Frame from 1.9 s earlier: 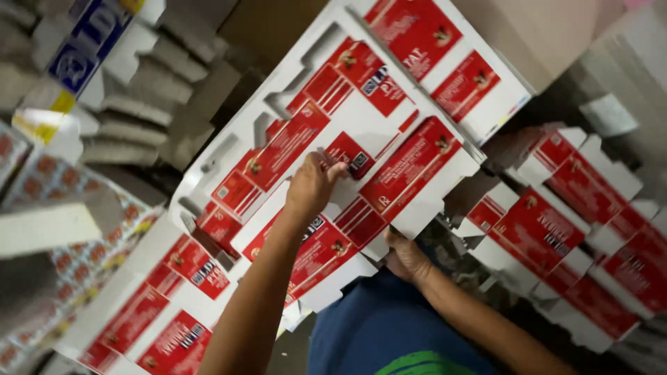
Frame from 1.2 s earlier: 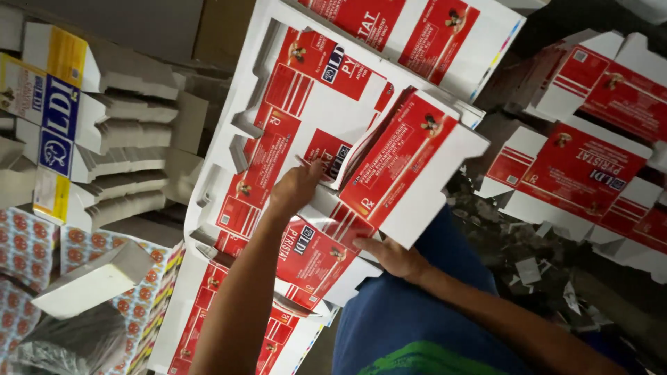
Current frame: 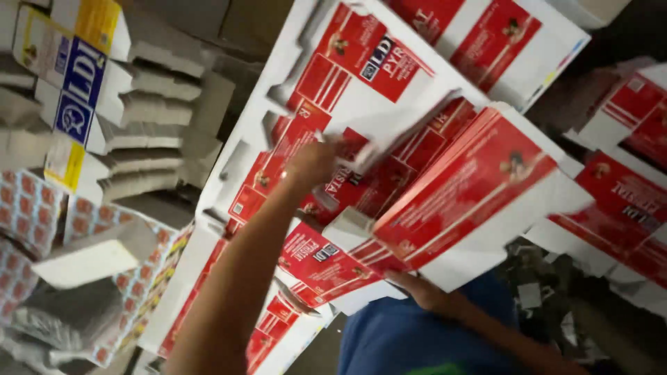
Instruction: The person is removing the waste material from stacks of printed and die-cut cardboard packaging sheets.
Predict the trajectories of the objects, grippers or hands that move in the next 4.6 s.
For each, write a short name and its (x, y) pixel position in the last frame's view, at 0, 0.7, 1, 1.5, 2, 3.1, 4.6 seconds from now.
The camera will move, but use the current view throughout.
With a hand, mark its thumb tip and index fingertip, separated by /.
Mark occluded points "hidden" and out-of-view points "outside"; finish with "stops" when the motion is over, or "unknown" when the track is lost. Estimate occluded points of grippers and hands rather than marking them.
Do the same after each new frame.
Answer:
stack of red and white carton blanks: (386, 237) (365, 230) (359, 237) (375, 269) (388, 288) (659, 276) (592, 238)
bundle of white cardboard waste frames: (318, 135) (317, 151) stops
left hand: (335, 152)/(348, 141) (279, 247)/(274, 255) (257, 243)/(272, 264) (257, 232)/(277, 241) (261, 233)/(269, 241) (409, 231)/(434, 224) (447, 216)/(431, 209)
right hand: (410, 271)/(393, 262) (403, 235)/(390, 219) (388, 251)/(384, 236) (413, 300)/(396, 288) (408, 325)/(389, 318) outside (561, 272)/(553, 268)

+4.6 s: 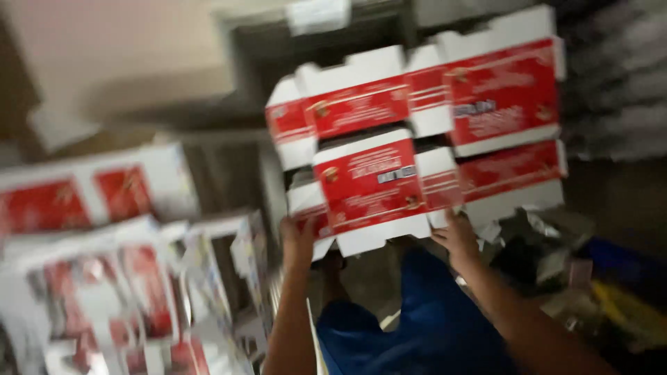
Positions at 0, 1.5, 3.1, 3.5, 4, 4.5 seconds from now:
stack of red and white carton blanks: (422, 193) (343, 239) stops
bundle of white cardboard waste frames: (135, 302) (162, 265) (195, 238) (165, 275) outside outside
left hand: (313, 219)/(304, 218) (242, 344)/(244, 305) (256, 324)/(259, 310) (231, 362)/(229, 347) outside outside
right hand: (449, 219)/(447, 216) (255, 172)/(272, 163) (285, 179)/(287, 176) (264, 218)/(270, 196) unknown

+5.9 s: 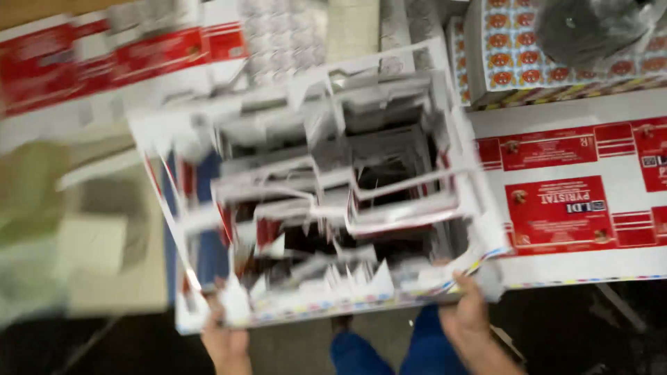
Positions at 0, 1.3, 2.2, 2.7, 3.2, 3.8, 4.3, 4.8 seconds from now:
bundle of white cardboard waste frames: (328, 193) outside stops
right hand: (455, 274)/(448, 260) (463, 374)/(475, 360) unknown

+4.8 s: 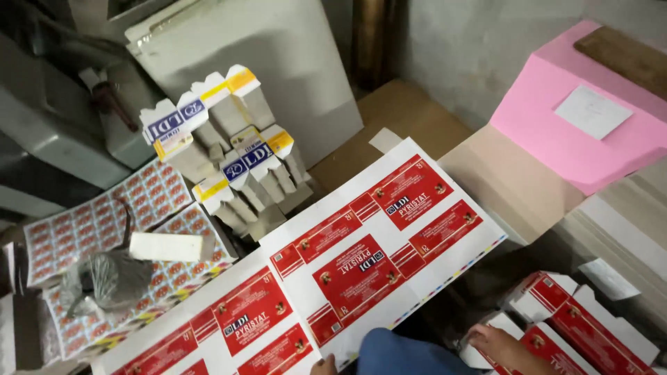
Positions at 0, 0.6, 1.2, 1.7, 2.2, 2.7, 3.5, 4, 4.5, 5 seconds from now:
batch of printed die-cut sheets: (380, 242) (380, 242) (380, 242) (380, 242) (383, 263) (394, 263) (388, 292) (387, 276) (397, 274) (415, 242)
left hand: (334, 350)/(332, 357) (324, 361)/(326, 366) (293, 365)/(294, 366) unknown

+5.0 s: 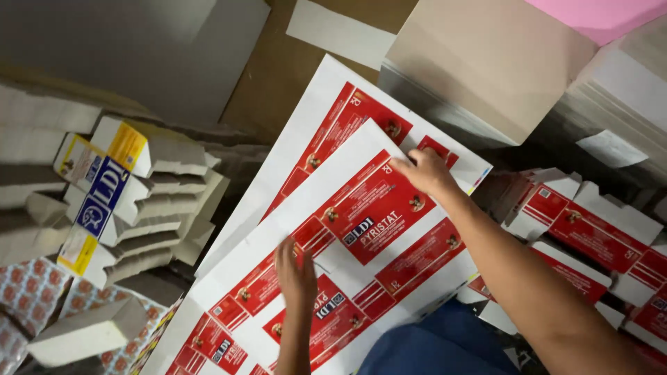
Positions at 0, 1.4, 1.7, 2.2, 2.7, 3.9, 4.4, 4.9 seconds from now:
batch of printed die-cut sheets: (339, 255) (371, 225) (370, 229) (374, 242) (348, 277) (299, 279) (287, 287) (279, 299)
stack of red and white carton blanks: hidden (363, 225) (363, 225) (363, 225) (363, 225) (336, 220) (330, 227) (333, 227)
left hand: (308, 249)/(292, 238) (326, 157)/(319, 165) (345, 172)/(337, 176) (304, 175)/(324, 194) (327, 189)/(336, 194) (289, 187)/(279, 208) (292, 198)/(287, 197) (243, 228)/(243, 248)
right hand: (395, 160)/(411, 156) (371, 133)/(373, 165) (376, 130)/(371, 158) (403, 168)/(409, 195) (402, 158)/(406, 142) (299, 219)/(312, 197) (299, 250)/(311, 226) (306, 240)/(323, 214)

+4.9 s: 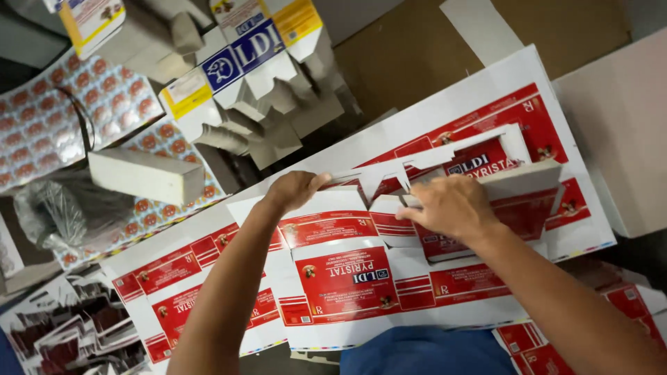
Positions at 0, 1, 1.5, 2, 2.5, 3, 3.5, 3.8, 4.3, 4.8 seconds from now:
batch of printed die-cut sheets: (386, 266) (385, 265) (379, 255) (379, 250) (385, 244) (372, 254) (385, 259) (380, 254) (376, 252) (368, 246)
stack of red and white carton blanks: (406, 217) (407, 216) (408, 215) (412, 214) (414, 206) (416, 191) (417, 195) (414, 188) (415, 197) (416, 180)
left hand: (329, 176)/(312, 193) (275, 181)/(266, 191) (287, 169)/(266, 186) (291, 163)/(271, 175) (284, 154)/(265, 163) (372, 232)/(354, 219) (394, 225)/(370, 214) (393, 225)/(370, 213) (394, 225)/(366, 212) (395, 222)/(357, 205)
right hand: (398, 218)/(425, 202) (408, 225)/(438, 208) (407, 245)/(440, 234) (405, 238)/(437, 228) (408, 231)/(439, 217) (417, 185)/(448, 172) (415, 185)/(459, 185) (410, 164)/(449, 165) (408, 181)/(450, 184) (406, 144)/(443, 134)

